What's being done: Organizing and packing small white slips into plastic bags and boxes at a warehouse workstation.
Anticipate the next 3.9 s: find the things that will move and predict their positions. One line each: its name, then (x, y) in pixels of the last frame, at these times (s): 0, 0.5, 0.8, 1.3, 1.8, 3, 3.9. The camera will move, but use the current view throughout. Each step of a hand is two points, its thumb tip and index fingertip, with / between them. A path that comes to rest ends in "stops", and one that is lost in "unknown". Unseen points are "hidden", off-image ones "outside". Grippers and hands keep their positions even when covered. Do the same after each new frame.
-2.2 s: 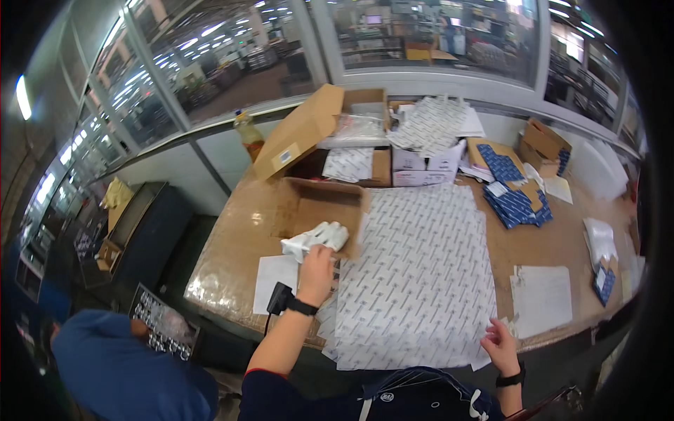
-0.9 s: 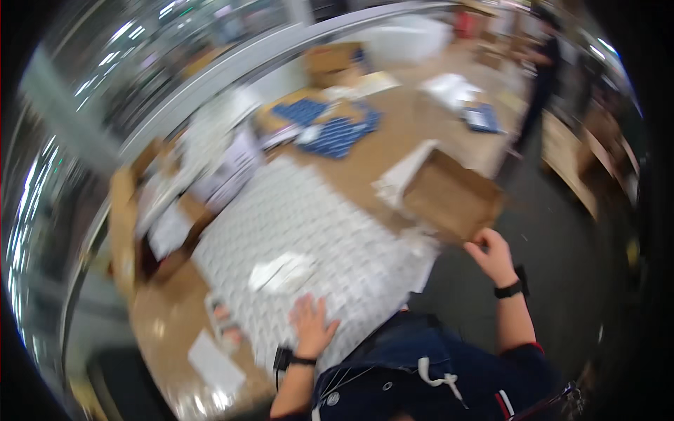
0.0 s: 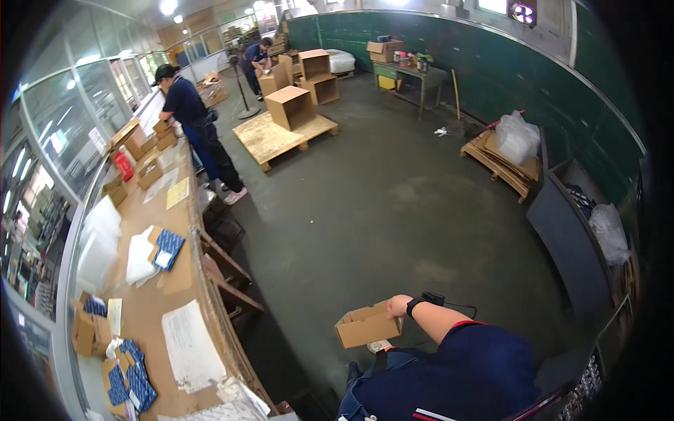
small open brown cardboard box: (368, 325) (450, 318) (477, 240) (454, 120) stops
left hand: (302, 406)/(289, 400) (294, 401)/(289, 396) (309, 384)/(304, 378) (302, 386)/(298, 380) (361, 392)/(351, 384) (348, 402)/(335, 395) outside
right hand: (388, 321)/(393, 316) (449, 330)/(451, 334) (471, 259)/(474, 257) (411, 255)/(412, 254) (396, 293)/(399, 294) (405, 305)/(407, 306) (408, 310)/(412, 310)

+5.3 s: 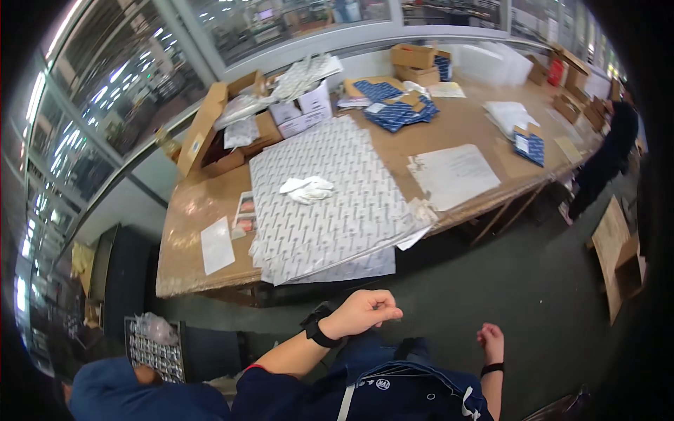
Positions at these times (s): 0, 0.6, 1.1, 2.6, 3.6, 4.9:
white work glove: (307, 189) (307, 189) (312, 185) (304, 228) (308, 225) (301, 226)
left hand: (396, 315)/(389, 317) (289, 285)/(291, 287) (266, 295)/(269, 296) (308, 228)/(312, 229) (316, 235)/(318, 235) (308, 238)/(307, 237)
right hand: (483, 329)/(483, 326) (340, 196)/(335, 177) (317, 191)/(310, 184) (308, 225)/(311, 221) (309, 230)/(317, 223) (313, 235)/(304, 229)

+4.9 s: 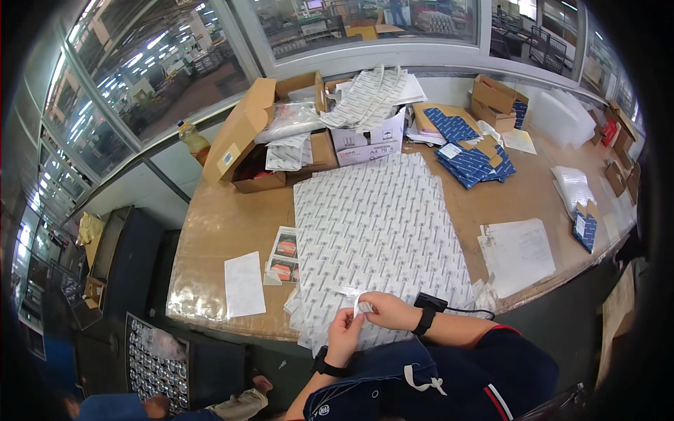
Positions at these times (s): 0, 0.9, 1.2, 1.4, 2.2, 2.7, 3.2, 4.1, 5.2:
white work glove: (358, 303) (365, 292) (390, 247) (436, 208) hidden hidden (461, 210) stops
bundle of narrow printed wrapping paper strips: (360, 101) (360, 101) (360, 101) (360, 101) (360, 101) (356, 100) (352, 173) (393, 269) (398, 274)
left hand: (362, 315)/(361, 312) (374, 324)/(371, 317) (371, 323)/(367, 309) (366, 324)/(361, 311) (367, 330)/(364, 318) (369, 329)/(365, 317) (353, 308)/(353, 302) (351, 238)/(333, 211) (329, 267)/(328, 261)
right hand: (368, 313)/(360, 304) (374, 307)/(366, 303) (393, 258)/(384, 242) (436, 229)/(432, 217) (367, 135)/(365, 114) (357, 116)/(355, 114) (404, 225)/(393, 222) (439, 315)/(448, 295) (462, 292)/(462, 282)

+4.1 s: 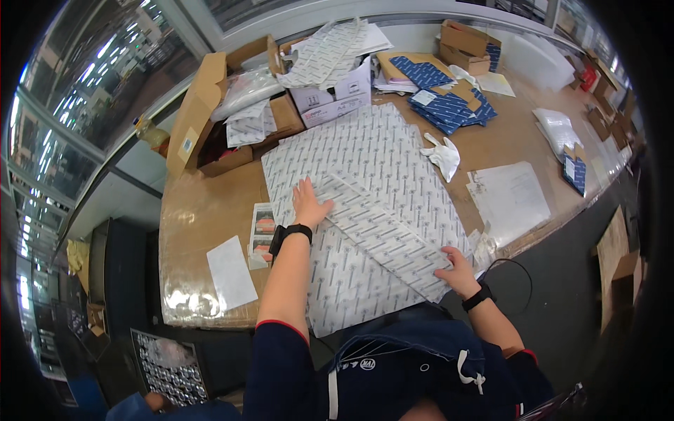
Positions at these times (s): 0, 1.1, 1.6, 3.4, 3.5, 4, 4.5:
bundle of narrow printed wrapping paper strips: (381, 232) (387, 238) (387, 299) (384, 325) (404, 319) (382, 225) (385, 231)
left hand: (331, 204)/(307, 178) (314, 240)/(311, 234) (388, 246)/(394, 234) (397, 250)/(408, 231) (372, 251)/(384, 233) (307, 241)/(305, 234) (309, 255)/(298, 233)
right hand: (437, 273)/(444, 250) (459, 247)/(458, 236) (421, 315)/(410, 304) (439, 306)/(413, 303) (463, 297)/(442, 291) (456, 225)/(454, 213) (453, 234)/(460, 225)

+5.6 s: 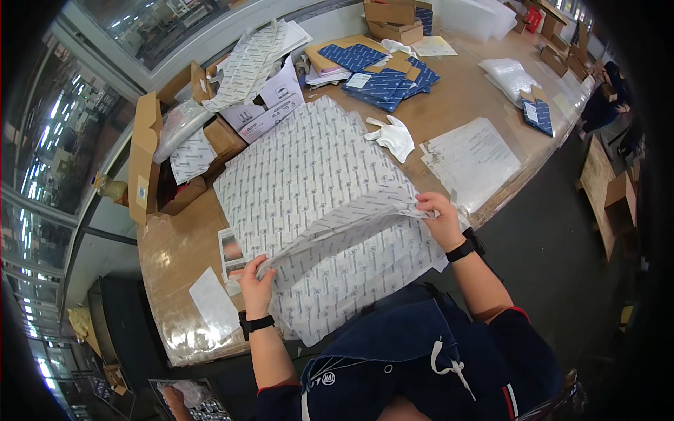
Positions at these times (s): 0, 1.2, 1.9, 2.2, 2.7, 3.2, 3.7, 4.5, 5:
bundle of narrow printed wrapping paper strips: (342, 229) (342, 246) (343, 226) (344, 220) (345, 232) (343, 238) (358, 233) (469, 182) (451, 160)
left hand: (273, 272)/(264, 257) (272, 264)/(275, 262) (322, 311)/(277, 269) (295, 282)/(285, 273) (287, 268)/(280, 261) (264, 237)/(261, 232) (369, 265)/(371, 250) (464, 206)/(464, 196) (458, 198)/(451, 199)
right hand: (424, 218)/(420, 210) (425, 218)/(416, 213) (416, 186)/(415, 169) (418, 191)/(417, 175) (418, 211)/(417, 200) (421, 223)/(416, 220) (426, 248)/(420, 241) (513, 214)/(507, 207) (471, 247)/(462, 245)

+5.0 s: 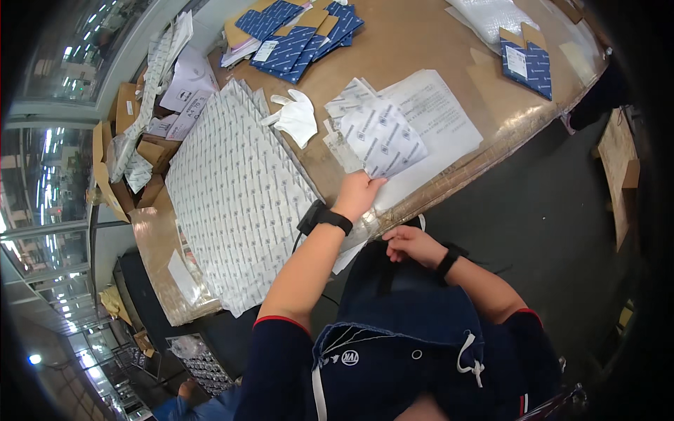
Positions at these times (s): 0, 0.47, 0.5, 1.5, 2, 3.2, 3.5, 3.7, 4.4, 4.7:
bundle of narrow printed wrapping paper strips: (377, 132) (379, 130) (379, 131) (383, 136) (389, 140) (379, 134) stops
small flat silver blade: hidden hidden hidden (494, 186) (471, 133) stops
left hand: (382, 182)/(376, 181) (383, 179)/(377, 175) (382, 180)/(377, 176) (385, 194)/(383, 194) (395, 194)/(395, 185) (393, 179)/(364, 160) (391, 177)/(361, 158) (394, 174)/(366, 154) (418, 208)/(401, 178) (408, 212)/(395, 182)
right hand: (391, 245)/(384, 239) (366, 248)/(363, 231) (363, 250)/(360, 231) (497, 217)/(503, 210) (442, 181)/(431, 152) (411, 160)/(417, 144) (410, 162)/(418, 144) (411, 160)/(419, 141) (413, 178)/(419, 144) (422, 173)/(422, 155)

